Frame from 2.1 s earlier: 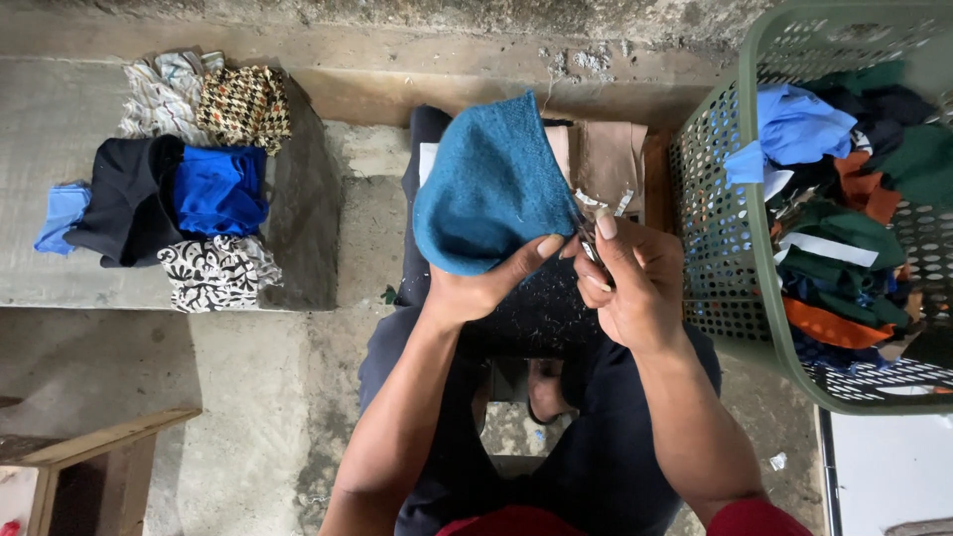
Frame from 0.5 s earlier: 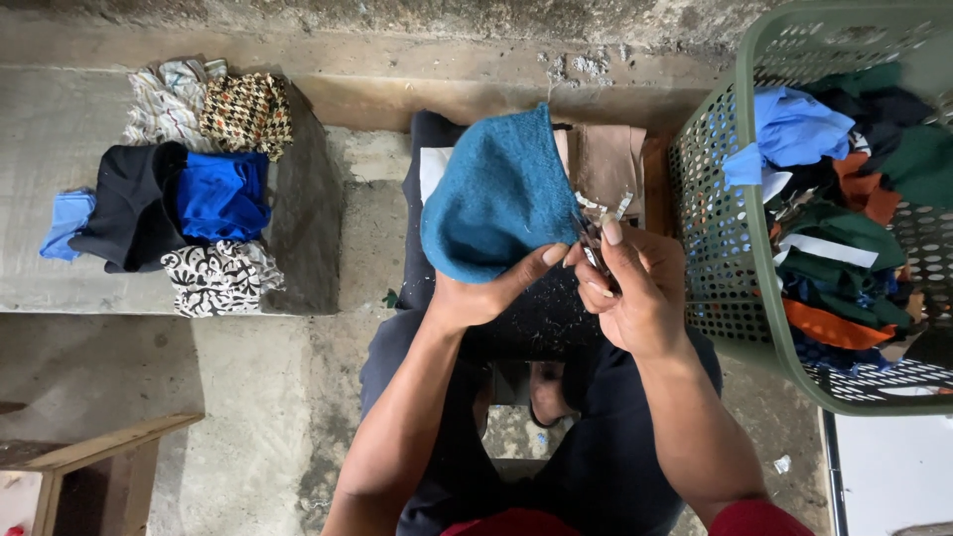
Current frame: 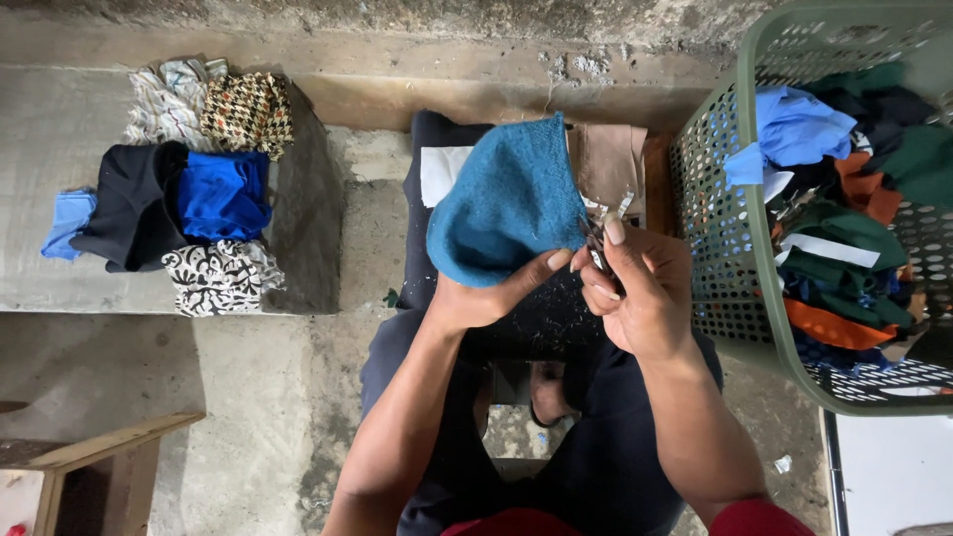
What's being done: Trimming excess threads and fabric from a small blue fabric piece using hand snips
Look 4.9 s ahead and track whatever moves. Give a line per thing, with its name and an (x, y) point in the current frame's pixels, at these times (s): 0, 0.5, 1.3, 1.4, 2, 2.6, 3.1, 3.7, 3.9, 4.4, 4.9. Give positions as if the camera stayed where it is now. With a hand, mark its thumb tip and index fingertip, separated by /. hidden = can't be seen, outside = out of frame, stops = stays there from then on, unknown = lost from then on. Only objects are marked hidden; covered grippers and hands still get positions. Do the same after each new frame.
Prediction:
teal blue fabric piece: (508, 203) (509, 203) (508, 198) (506, 198) (487, 200) (484, 202) (489, 206) stops
metal thread snips: (597, 253) (596, 253) (620, 237) (617, 237) (601, 254) (571, 268) (575, 265) stops
left hand: (551, 264)/(540, 227) (550, 268)/(543, 229) (546, 273)/(544, 230) (539, 271)/(538, 227) (540, 222)/(528, 218) (550, 229)/(537, 228) (558, 229)/(544, 233) (560, 228)/(548, 237) (562, 226)/(549, 238) stops
right hand: (611, 224)/(575, 260) (609, 225)/(578, 261) (568, 225)/(582, 220) (569, 225)/(584, 228) (572, 255)/(565, 246) (586, 238)/(541, 267) (591, 236)/(549, 264) (589, 240)/(552, 269) (587, 238)/(551, 268) (585, 234)/(553, 269) (593, 238)/(551, 269)

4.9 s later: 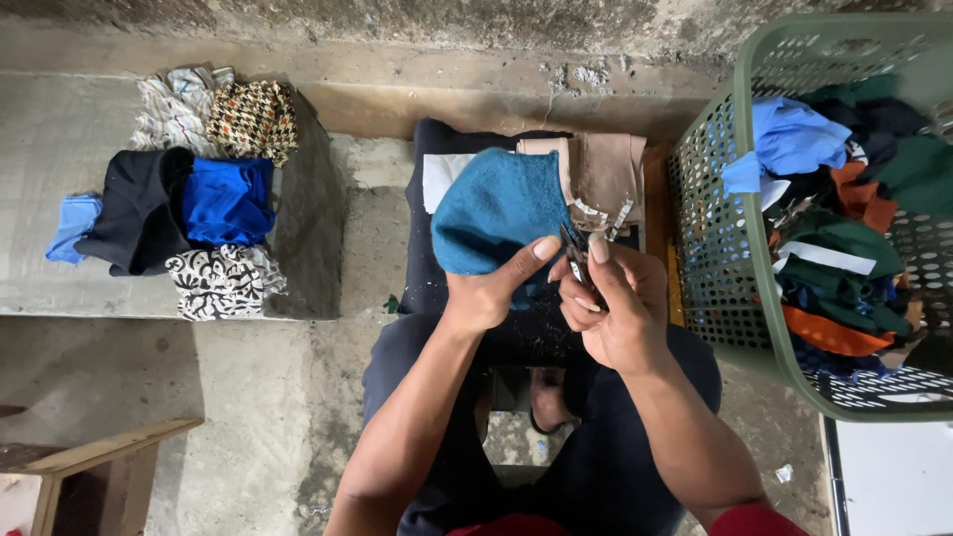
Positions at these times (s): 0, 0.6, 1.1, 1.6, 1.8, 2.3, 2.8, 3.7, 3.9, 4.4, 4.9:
left hand: (569, 227)/(555, 247) (586, 238)/(567, 250) (585, 240)/(565, 248) (580, 228)/(563, 255) (579, 227)/(561, 255) (579, 228)/(563, 255) (582, 231)/(563, 255) stops

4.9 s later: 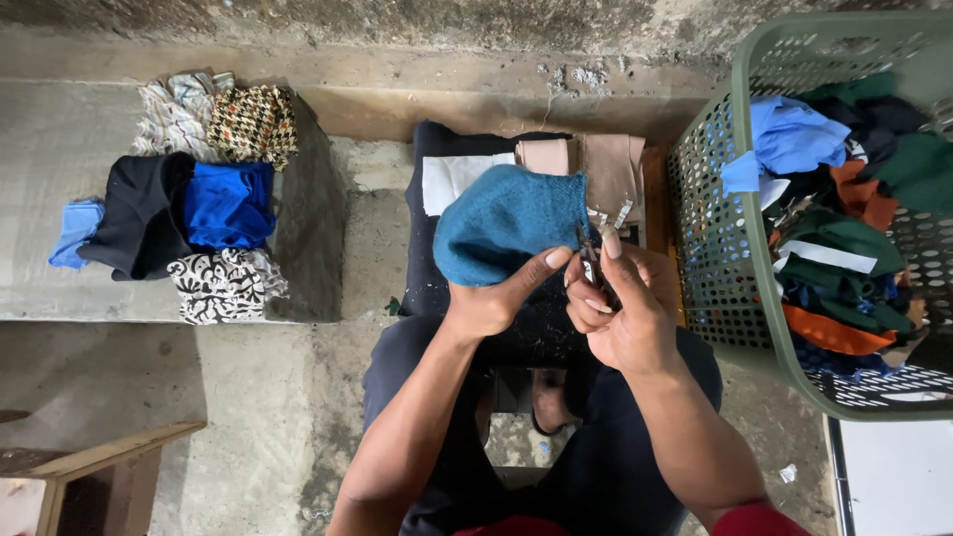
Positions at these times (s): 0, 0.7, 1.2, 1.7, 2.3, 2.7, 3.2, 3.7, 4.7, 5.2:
teal blue fabric piece: (508, 222) (510, 223) (505, 222) (507, 223) (504, 223) (506, 223) (506, 222) (517, 216) (511, 187) (542, 271)
metal thread snips: (591, 268) (593, 260) (589, 265) (592, 263) (588, 265) (590, 265) (610, 262) (629, 256) (611, 253) (620, 236)
left hand: (581, 239)/(562, 257) (583, 240)/(562, 256) (584, 241)/(563, 255) (584, 243)/(564, 255) (585, 243)/(563, 254) (585, 244)/(564, 253) (585, 244)/(564, 252) (566, 248)/(557, 236) (534, 233)/(521, 204) (464, 163)/(461, 157)
right hand: (606, 240)/(568, 280) (604, 237)/(571, 277) (608, 241)/(564, 272) (606, 239)/(570, 276) (605, 241)/(565, 279) (603, 239)/(566, 278) (634, 257)/(577, 280) (577, 236)/(580, 248) (570, 232)/(571, 243) (580, 238)/(586, 246)

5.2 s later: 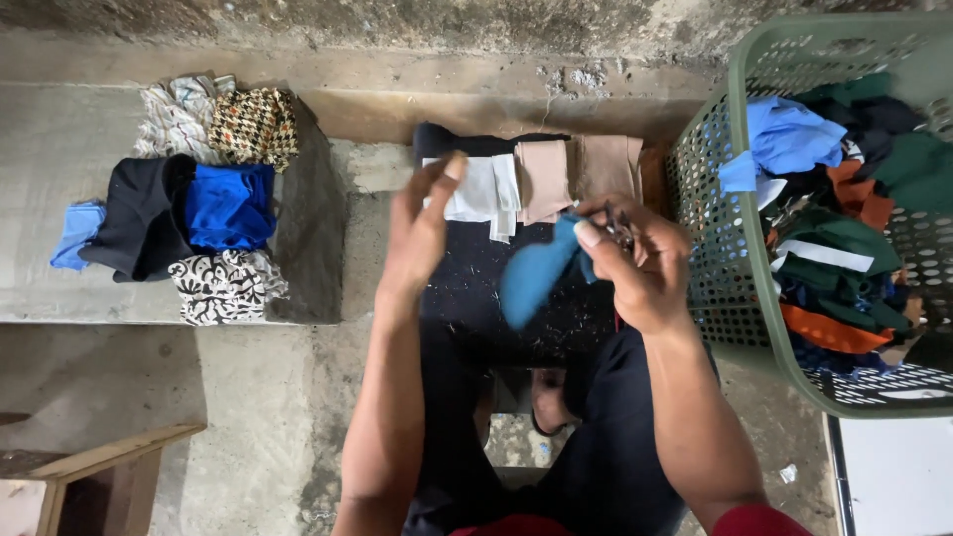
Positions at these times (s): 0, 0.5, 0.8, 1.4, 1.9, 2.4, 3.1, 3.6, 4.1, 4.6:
teal blue fabric piece: (542, 268) (527, 273) (521, 244) (519, 251) (537, 263) (535, 253) (538, 238) (534, 242) (528, 240) (509, 237)
metal thread snips: (619, 234) (625, 237) (606, 230) (599, 223) (613, 220) (609, 215) (597, 221) (612, 218) (610, 207) (573, 231)
left hand: (464, 162)/(462, 156) (539, 244)/(530, 240) (534, 228)/(511, 224) (533, 235)/(486, 221) (550, 218)/(522, 252) (572, 227)/(550, 226) (561, 211)/(562, 232) (579, 252)/(553, 259) (567, 223)/(536, 259) (548, 219)/(528, 262)
right hand: (580, 236)/(586, 244) (590, 242)/(591, 249) (573, 234)/(581, 244) (547, 225)/(563, 226) (578, 211)/(586, 237) (578, 205)/(586, 238) (566, 203)/(577, 230) (577, 209)/(589, 249) (596, 203)/(584, 224) (570, 236)/(578, 195)

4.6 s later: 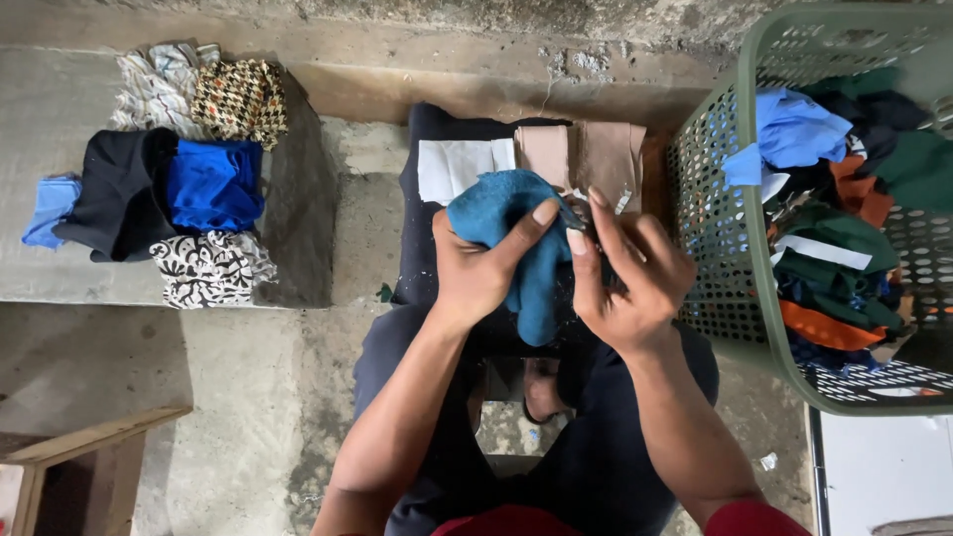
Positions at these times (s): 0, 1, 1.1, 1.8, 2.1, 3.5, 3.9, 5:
teal blue fabric piece: (515, 231) (511, 242) (511, 242) (508, 243) (509, 246) (510, 251) stops
left hand: (558, 212)/(534, 258) (552, 226)/(532, 266) (550, 226)/(532, 264) (547, 229)/(528, 272) (553, 236)/(530, 277) (551, 251)/(529, 281) (552, 255)/(530, 281) (548, 262)/(540, 264)
right hand: (580, 231)/(591, 188) (583, 242)/(583, 216) (582, 242)/(582, 217) stops

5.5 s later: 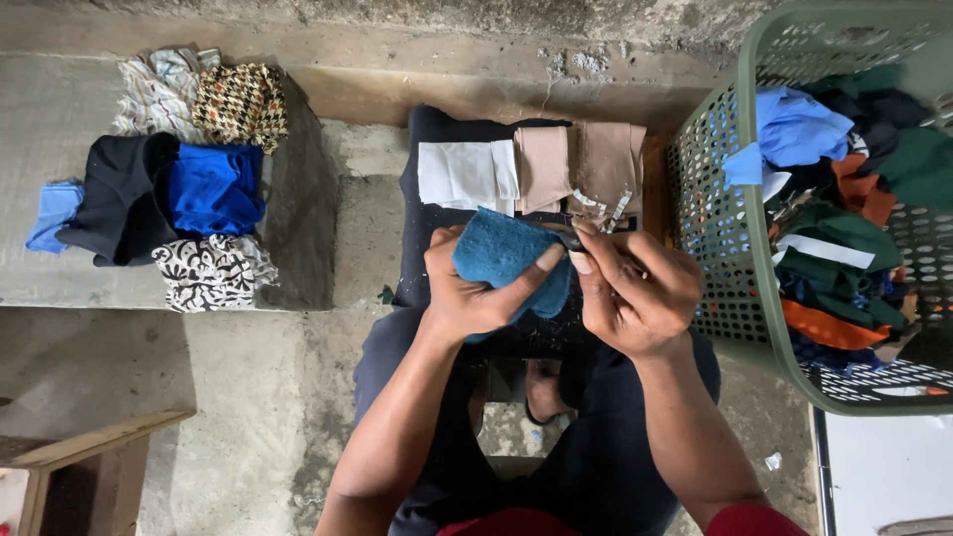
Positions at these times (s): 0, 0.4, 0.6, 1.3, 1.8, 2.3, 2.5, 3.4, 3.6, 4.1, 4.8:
left hand: (544, 261)/(530, 270) (547, 261)/(523, 282) (546, 265)/(521, 286) stops

